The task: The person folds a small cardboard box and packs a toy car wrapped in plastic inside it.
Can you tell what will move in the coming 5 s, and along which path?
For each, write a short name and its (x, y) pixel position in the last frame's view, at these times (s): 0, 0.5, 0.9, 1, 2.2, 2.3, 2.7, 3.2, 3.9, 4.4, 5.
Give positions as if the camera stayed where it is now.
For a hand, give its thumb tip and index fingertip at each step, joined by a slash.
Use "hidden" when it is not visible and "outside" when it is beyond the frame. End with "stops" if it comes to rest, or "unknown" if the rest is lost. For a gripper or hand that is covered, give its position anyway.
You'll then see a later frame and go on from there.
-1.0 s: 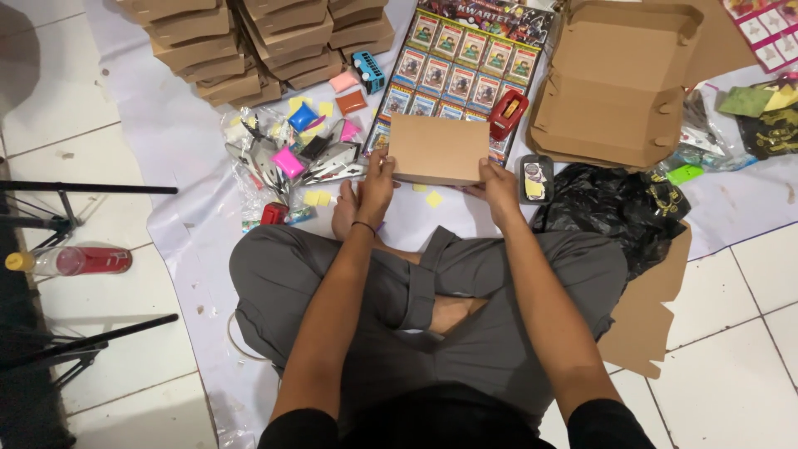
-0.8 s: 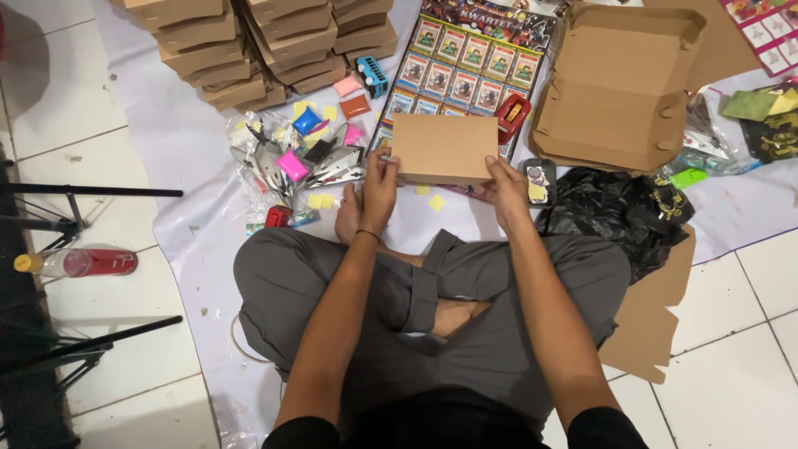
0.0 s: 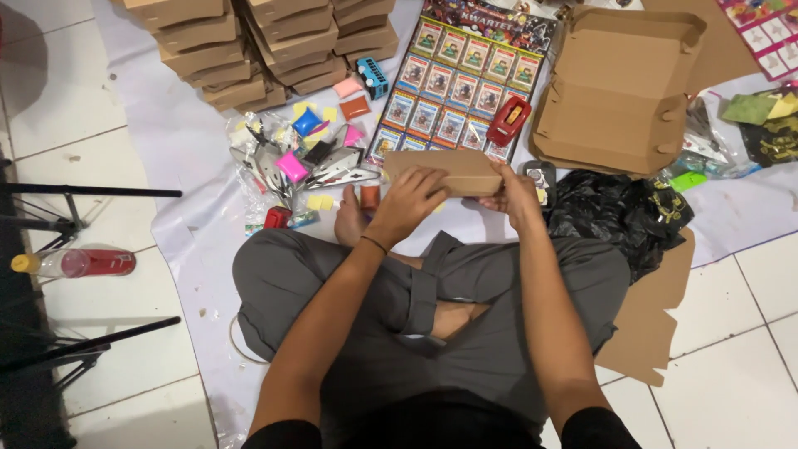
left hand: (448, 195)/(449, 189) (425, 191)/(431, 177) stops
right hand: (496, 162)/(496, 178) (515, 143)/(512, 142) (503, 125)/(505, 127) (503, 125)/(504, 126) (503, 125)/(507, 130) (501, 126)/(510, 134) (498, 130)/(509, 136) (495, 129)/(507, 132) (496, 130)/(511, 132) (494, 129)/(508, 130) (501, 146)/(513, 137)

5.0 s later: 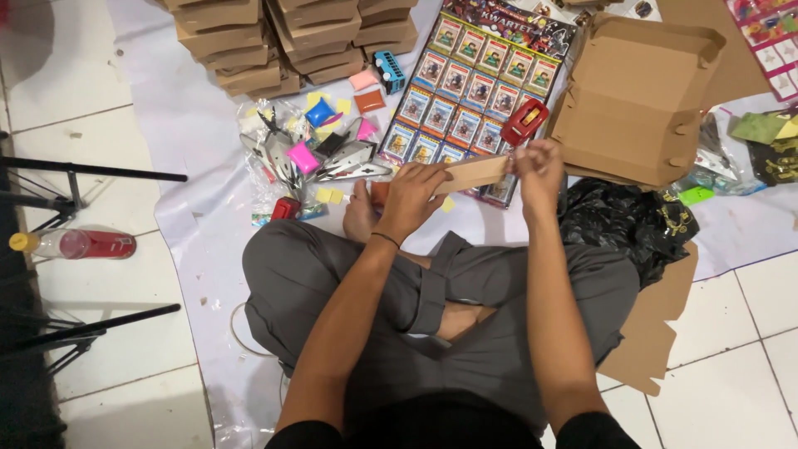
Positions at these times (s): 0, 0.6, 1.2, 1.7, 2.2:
right hand: (521, 152)/(533, 143) (465, 186)/(477, 171) (462, 185)/(476, 175) (462, 187)/(474, 181) (459, 186)/(474, 187)

